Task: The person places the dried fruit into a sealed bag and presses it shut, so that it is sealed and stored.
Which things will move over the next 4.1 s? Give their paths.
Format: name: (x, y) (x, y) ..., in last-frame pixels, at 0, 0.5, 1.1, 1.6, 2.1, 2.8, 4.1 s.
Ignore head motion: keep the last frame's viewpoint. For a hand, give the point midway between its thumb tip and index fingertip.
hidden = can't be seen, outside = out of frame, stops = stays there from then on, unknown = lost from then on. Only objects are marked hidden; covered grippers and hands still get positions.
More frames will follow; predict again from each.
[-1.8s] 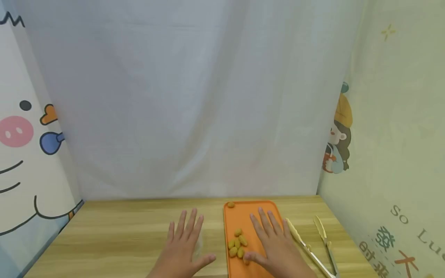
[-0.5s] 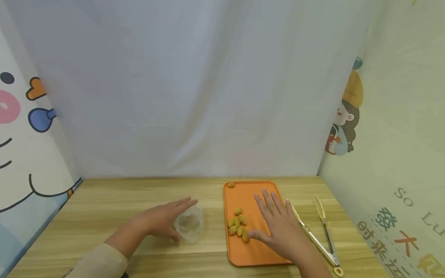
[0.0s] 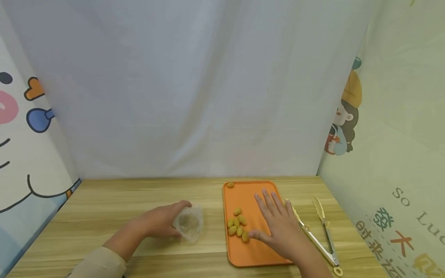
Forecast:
clear plastic bag: (189, 223) (192, 217) (189, 214) (185, 207) stops
metal tongs with yellow tips: (317, 233) (317, 233) (317, 233) (317, 233) (317, 233) (311, 230) (319, 219)
left hand: (187, 215) (188, 211) (187, 209) (184, 205) stops

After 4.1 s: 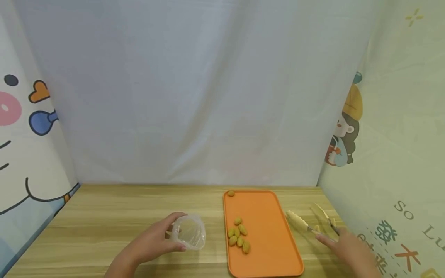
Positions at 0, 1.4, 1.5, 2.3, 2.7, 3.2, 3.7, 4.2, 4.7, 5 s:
metal tongs with yellow tips: (325, 232) (287, 232) (287, 234) (282, 246) (280, 248) (280, 250) (281, 250) (280, 243) (277, 238) (274, 236)
yellow dried fruit: (246, 247) (246, 247) (246, 247) (246, 247) (246, 247) (246, 247) (247, 246) (246, 237) (240, 230) (236, 228)
right hand: (319, 230) (285, 235) (286, 236) (285, 251) (284, 253) (283, 254) (284, 254) (285, 250) (281, 244) (278, 242)

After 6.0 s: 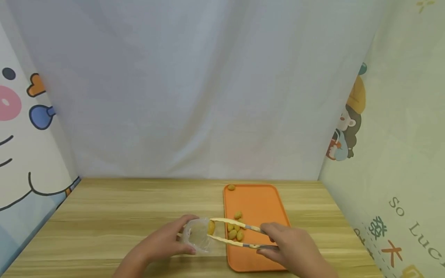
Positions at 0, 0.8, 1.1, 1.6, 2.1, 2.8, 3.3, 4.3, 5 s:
metal tongs with yellow tips: (250, 236) (240, 241) (240, 241) (242, 239) (255, 229) (267, 223) (274, 225) (275, 241) (273, 243)
yellow dried fruit: (211, 228) (201, 234) stops
right hand: (254, 239) (245, 241) (243, 241) (246, 239) (258, 231) (267, 225) (274, 230) (280, 245) (276, 247)

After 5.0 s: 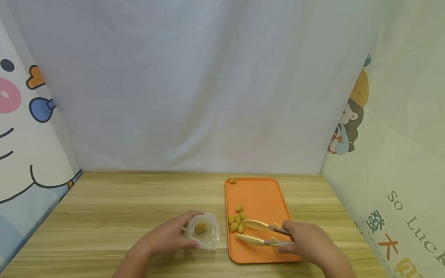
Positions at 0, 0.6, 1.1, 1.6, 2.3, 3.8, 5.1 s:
metal tongs with yellow tips: (273, 236) (272, 235) (272, 234) (271, 229) (269, 223) (254, 228) (244, 236)
yellow dried fruit: (241, 228) (241, 228) (241, 227) (240, 220) (236, 213) (218, 219) (210, 234)
right hand: (276, 240) (276, 240) (276, 239) (274, 235) (273, 229) (261, 233) (250, 239)

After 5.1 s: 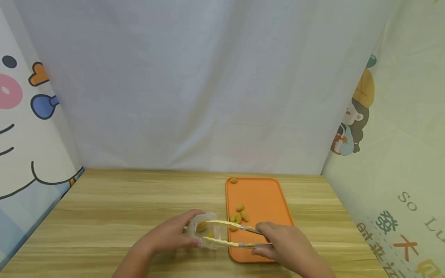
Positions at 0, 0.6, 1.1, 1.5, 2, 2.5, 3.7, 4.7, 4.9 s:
clear plastic bag: (205, 230) (205, 229) (205, 226) (204, 224) (203, 224) (197, 220) (200, 221) stops
metal tongs with yellow tips: (244, 236) (256, 224) (269, 217) (273, 220) (277, 226) stops
yellow dried fruit: (210, 234) (210, 237) (210, 233) (210, 230) (209, 229) (204, 211) hidden hidden hidden
left hand: (203, 222) (203, 221) (201, 219) (200, 218) (199, 216) (193, 206) (196, 213) stops
right hand: (250, 239) (260, 229) (273, 226) (277, 229) (279, 233) (279, 234) (277, 234) (273, 230) (274, 229)

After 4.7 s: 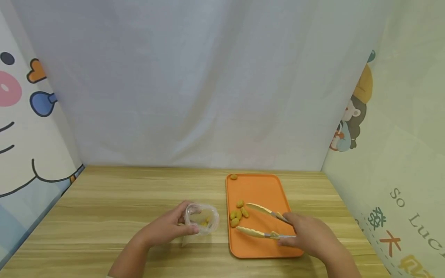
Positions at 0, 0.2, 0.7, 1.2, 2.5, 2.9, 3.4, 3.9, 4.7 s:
metal tongs with yellow tips: (273, 225) (274, 224) (273, 221) (273, 221) (272, 221) (268, 216) (258, 216) (251, 221) (246, 227)
yellow dried fruit: (245, 212) (245, 212) (245, 212) (244, 210) (245, 210) (241, 202) (227, 204) (217, 210) (205, 220)
right hand: (273, 227) (274, 226) (274, 225) (272, 225) (272, 223) (269, 216) (261, 218) (254, 222) (249, 226)

